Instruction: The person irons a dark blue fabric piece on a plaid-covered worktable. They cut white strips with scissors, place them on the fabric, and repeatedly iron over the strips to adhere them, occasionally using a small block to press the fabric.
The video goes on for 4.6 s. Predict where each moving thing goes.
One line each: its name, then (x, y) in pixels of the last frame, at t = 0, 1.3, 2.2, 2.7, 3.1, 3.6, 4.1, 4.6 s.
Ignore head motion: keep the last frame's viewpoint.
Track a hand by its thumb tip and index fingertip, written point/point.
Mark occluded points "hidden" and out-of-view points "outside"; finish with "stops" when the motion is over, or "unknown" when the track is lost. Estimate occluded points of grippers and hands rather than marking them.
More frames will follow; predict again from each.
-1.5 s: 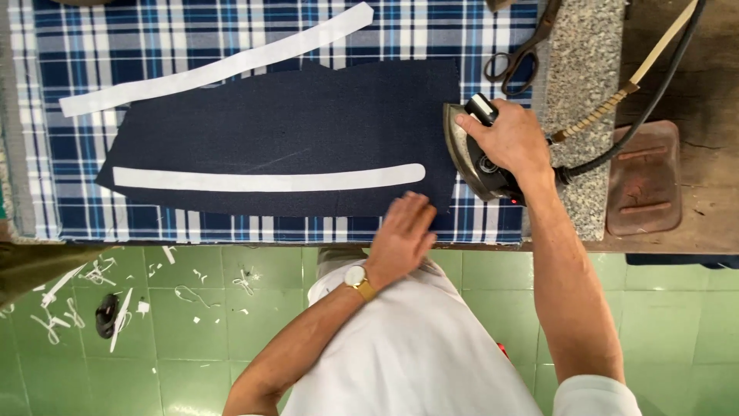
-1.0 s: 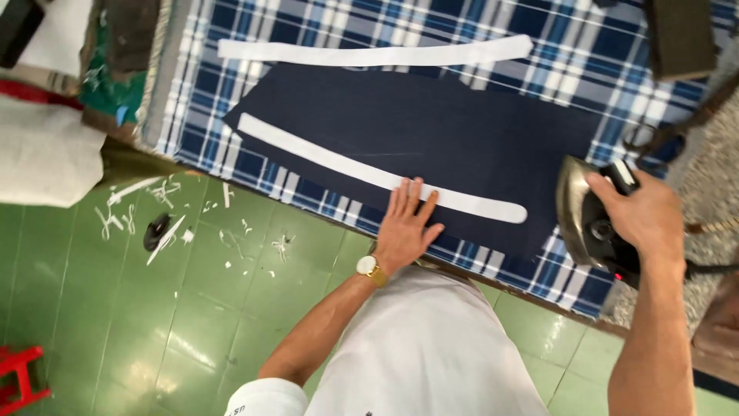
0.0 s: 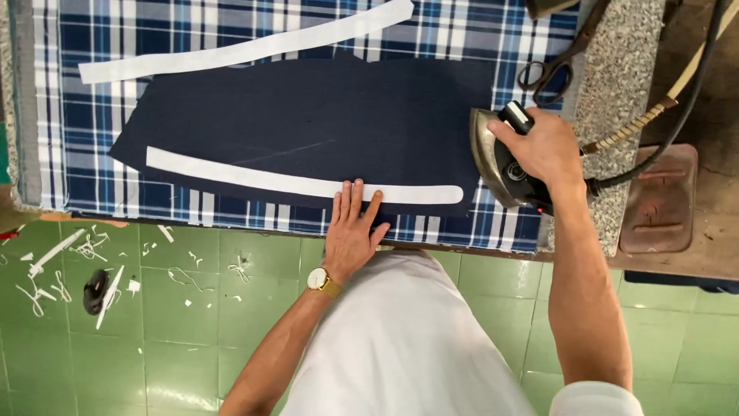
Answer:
steam iron with black handle: (510, 159) (508, 157) (509, 155) (508, 156) (505, 159) (504, 172) (466, 196) (491, 191)
right hand: (489, 124)/(515, 133) (495, 119)/(517, 118) (491, 120)/(514, 118) (489, 121)/(512, 119) (486, 126)/(510, 123) (478, 164)/(499, 150) (418, 222)/(433, 204) (456, 210)/(473, 198)

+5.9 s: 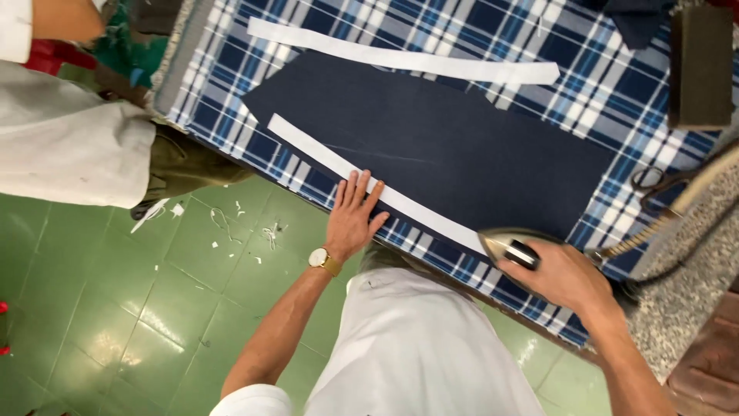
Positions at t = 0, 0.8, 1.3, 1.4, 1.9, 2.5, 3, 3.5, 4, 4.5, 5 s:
steam iron with black handle: (540, 259) (508, 243) (487, 232) (500, 238) (562, 266) (466, 225) (431, 198) (462, 212) (568, 258) (486, 226) (375, 168)
left hand: (389, 214)/(382, 179) (389, 212)/(384, 181) (388, 211)/(385, 181) (388, 211)/(385, 181) (386, 210)/(383, 181) (375, 212)/(375, 180) (325, 181)/(325, 154) (325, 183)/(327, 154) (325, 183)/(327, 155) (323, 180)/(325, 152) (319, 177)/(320, 150)
right hand: (502, 262)/(524, 250) (457, 245)/(478, 244) (428, 233)/(445, 228) (437, 236)/(454, 231) (521, 274)/(543, 282) (418, 228)/(442, 221) (380, 202)/(409, 197) (406, 206)/(427, 207) (519, 262)/(542, 275) (439, 232)/(457, 229) (310, 166)/(342, 167)

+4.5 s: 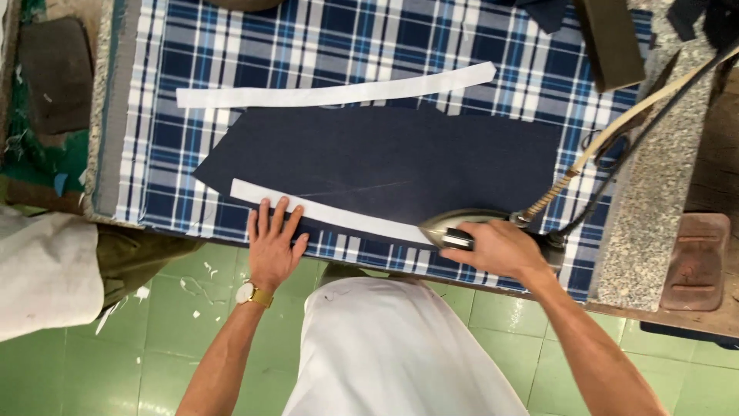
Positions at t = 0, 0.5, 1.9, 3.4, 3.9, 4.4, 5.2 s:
steam iron with black handle: (485, 236) (366, 216) (504, 248) (274, 194) (348, 222) (514, 245) (414, 241)
left hand: (309, 233)/(302, 206) (304, 232)/(297, 206) (300, 234)/(296, 207) (229, 208)/(235, 187) stops
right hand: (445, 256)/(457, 245) (303, 236)/(331, 222) (473, 257)/(492, 229) (217, 212)/(249, 205) (299, 240)/(324, 236) (477, 265)/(496, 267) (373, 265)/(392, 248)

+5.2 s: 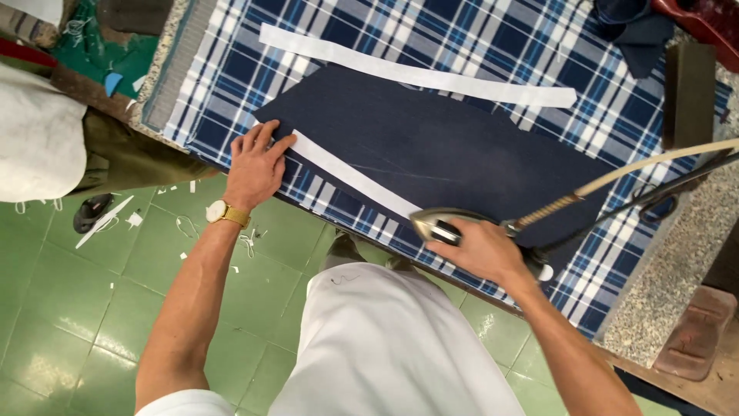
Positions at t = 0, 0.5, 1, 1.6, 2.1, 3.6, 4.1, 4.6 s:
steam iron with black handle: (471, 237) (359, 171) (325, 141) (307, 127) stops
left hand: (282, 157)/(294, 138) (270, 138)/(293, 138) (232, 115)/(244, 106) (225, 141)/(219, 127) (225, 141)/(219, 126) (322, 181)/(301, 157) (228, 131)/(224, 126) (227, 132)/(225, 127)
right hand: (426, 250)/(442, 239) (309, 172)/(332, 163) (275, 136)/(297, 138) (246, 122)/(281, 118) (250, 124)/(281, 129) stops

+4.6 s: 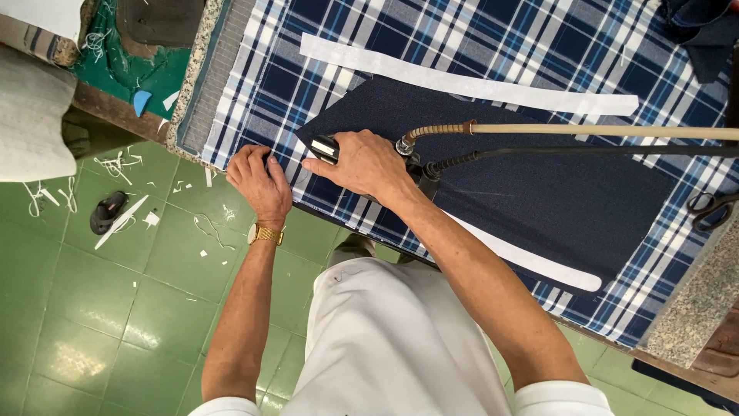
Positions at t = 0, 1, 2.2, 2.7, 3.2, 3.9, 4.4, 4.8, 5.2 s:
steam iron with black handle: (369, 163) (533, 262) (641, 305) (640, 307) (633, 298) (464, 215) (449, 200) (532, 256) (656, 306)
dark brown rectangular block: outside outside outside (621, 194) (597, 183) stops
left hand: (271, 156)/(268, 150) (286, 156)/(278, 147) outside (614, 220)/(663, 184) (488, 151)/(489, 131) (322, 121)/(316, 104) (334, 145)/(318, 127) (343, 157)/(327, 137) (343, 160)/(328, 141)
right hand: (307, 162)/(341, 160) (474, 278)/(490, 254) (611, 313)/(604, 283) (599, 312)/(600, 289) (595, 306)/(599, 292) (397, 241)/(417, 205) (390, 218)/(410, 192) (477, 261)/(488, 254) (611, 306)/(620, 302)

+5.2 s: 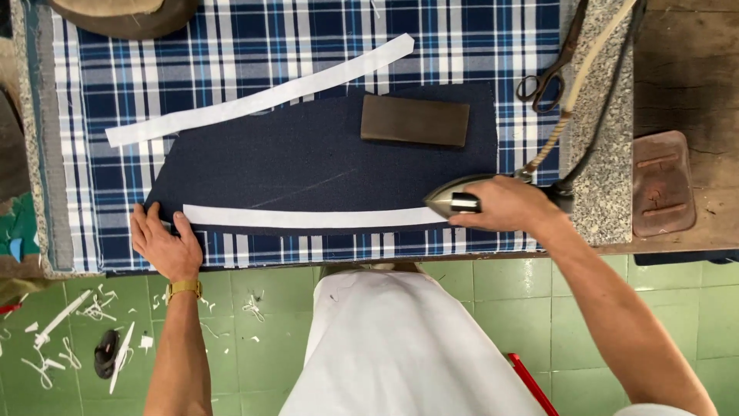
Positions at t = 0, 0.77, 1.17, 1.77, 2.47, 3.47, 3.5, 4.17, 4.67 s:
steam iron with black handle: (490, 200) (392, 215) (295, 215) (331, 218) (484, 207) (271, 204) (262, 203) (185, 197) (263, 216)
left hand: (177, 213)/(155, 203) (174, 212)/(151, 203) (166, 214)/(150, 204) (173, 215)/(154, 204) (170, 214)/(154, 204) (163, 212)/(149, 199) (161, 213)/(148, 200) (144, 223)/(132, 209) (157, 215)/(139, 205)
right hand: (449, 220)/(467, 212) (349, 268)/(362, 228) (242, 259)/(259, 225) (277, 266)/(298, 233) (453, 232)/(467, 200) (216, 237)/(244, 213) (206, 235)/(233, 213) (123, 225)/(154, 209) (205, 241)/(233, 230)

